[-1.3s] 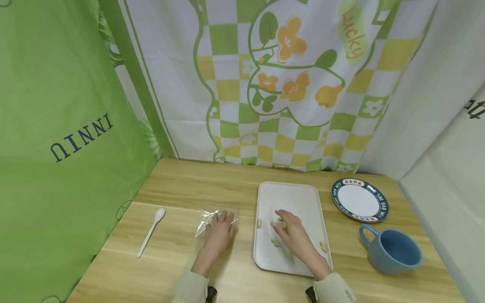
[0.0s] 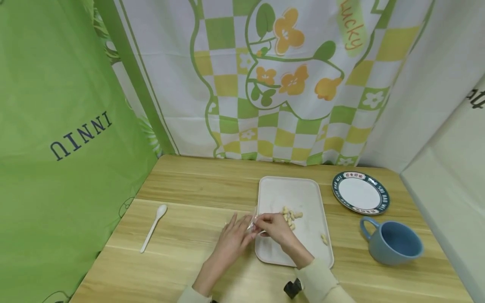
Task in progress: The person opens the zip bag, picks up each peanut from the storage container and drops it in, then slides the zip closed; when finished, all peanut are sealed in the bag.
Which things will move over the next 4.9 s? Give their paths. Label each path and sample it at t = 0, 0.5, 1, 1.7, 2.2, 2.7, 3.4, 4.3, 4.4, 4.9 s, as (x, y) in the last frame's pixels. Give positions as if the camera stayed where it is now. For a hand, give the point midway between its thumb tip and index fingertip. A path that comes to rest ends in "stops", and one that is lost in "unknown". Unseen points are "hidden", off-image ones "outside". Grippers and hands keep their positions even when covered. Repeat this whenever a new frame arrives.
clear plastic zip bag: (242, 227) (243, 227) (247, 226) (250, 228) (239, 230) (236, 230) (243, 227) (247, 229) (247, 228) (237, 237)
left hand: (257, 223) (258, 226) (257, 230) (252, 231) (257, 239) (256, 236) (252, 239) (242, 236) (243, 238) (255, 243)
right hand: (258, 221) (256, 226) (255, 227) (257, 230) (257, 233) (258, 232) (258, 236) (269, 228) (265, 229) (257, 232)

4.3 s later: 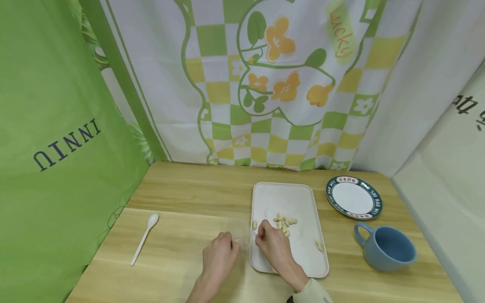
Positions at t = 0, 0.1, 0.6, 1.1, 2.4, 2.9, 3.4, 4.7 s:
clear plastic zip bag: (241, 237) (241, 236) (231, 246) (236, 246) (240, 244) (237, 242) (237, 241) (236, 236)
left hand: (236, 245) (237, 246) (249, 251) (255, 243) (259, 240) (257, 239) (252, 237) (249, 231)
right hand: (263, 235) (260, 236) (251, 240) (249, 242) (251, 243) (250, 242) (259, 231) (318, 239)

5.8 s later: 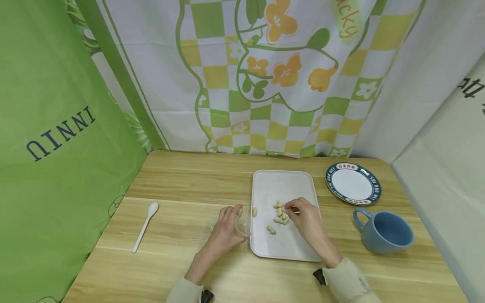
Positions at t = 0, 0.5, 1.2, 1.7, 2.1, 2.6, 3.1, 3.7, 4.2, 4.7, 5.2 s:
peanut in shell: (285, 208) (265, 216) (246, 215) (245, 217) hidden hidden hidden hidden hidden hidden hidden
peanut in shell: (255, 212) (255, 212) (255, 212) (255, 212) (255, 212) (255, 212) (254, 212) (255, 212) (255, 211) (256, 202) (253, 200)
right hand: (289, 209) (270, 214) (253, 217) (250, 215) (267, 199) (257, 205) (257, 210) (258, 210) (259, 211) (258, 202) (255, 199)

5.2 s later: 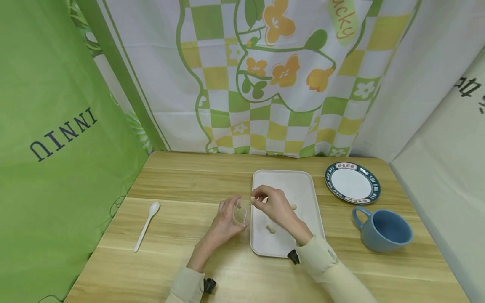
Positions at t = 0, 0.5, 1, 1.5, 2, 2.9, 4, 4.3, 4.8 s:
peanut in shell: (252, 199) (245, 208) (243, 209) hidden hidden hidden hidden hidden hidden
peanut in shell: (271, 229) (271, 229) (271, 229) (271, 229) (271, 227) (271, 225) (263, 208) (255, 206) (247, 211)
right hand: (255, 198) (250, 208) (249, 208) (274, 205) (273, 225) (275, 225) (265, 206) (257, 204) (251, 211)

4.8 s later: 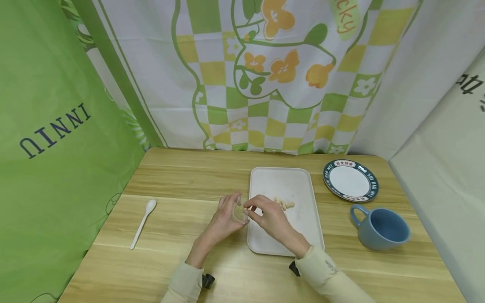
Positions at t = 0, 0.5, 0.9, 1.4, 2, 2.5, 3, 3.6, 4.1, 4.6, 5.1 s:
peanut in shell: hidden hidden (282, 217) (282, 217) (282, 217) (283, 218) (279, 207) (255, 204) (245, 211) hidden hidden
right hand: (248, 209) (255, 208) (279, 203) (283, 214) (288, 217) (288, 219) (283, 207) (259, 205) (249, 211) (255, 203) (274, 215)

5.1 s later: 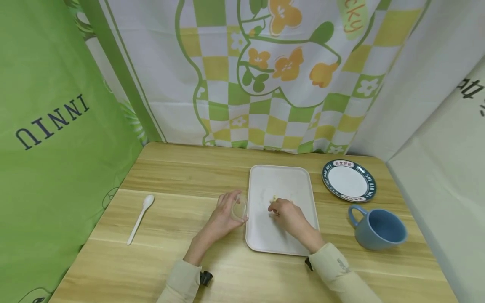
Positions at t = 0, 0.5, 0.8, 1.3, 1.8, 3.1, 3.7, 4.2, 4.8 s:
peanut in shell: (274, 215) (271, 214) (270, 214) (271, 207) (254, 204) hidden hidden hidden hidden
right hand: (273, 213) (273, 216) (273, 217) (270, 208) (257, 203) (274, 187) (294, 200) (292, 204) (290, 197)

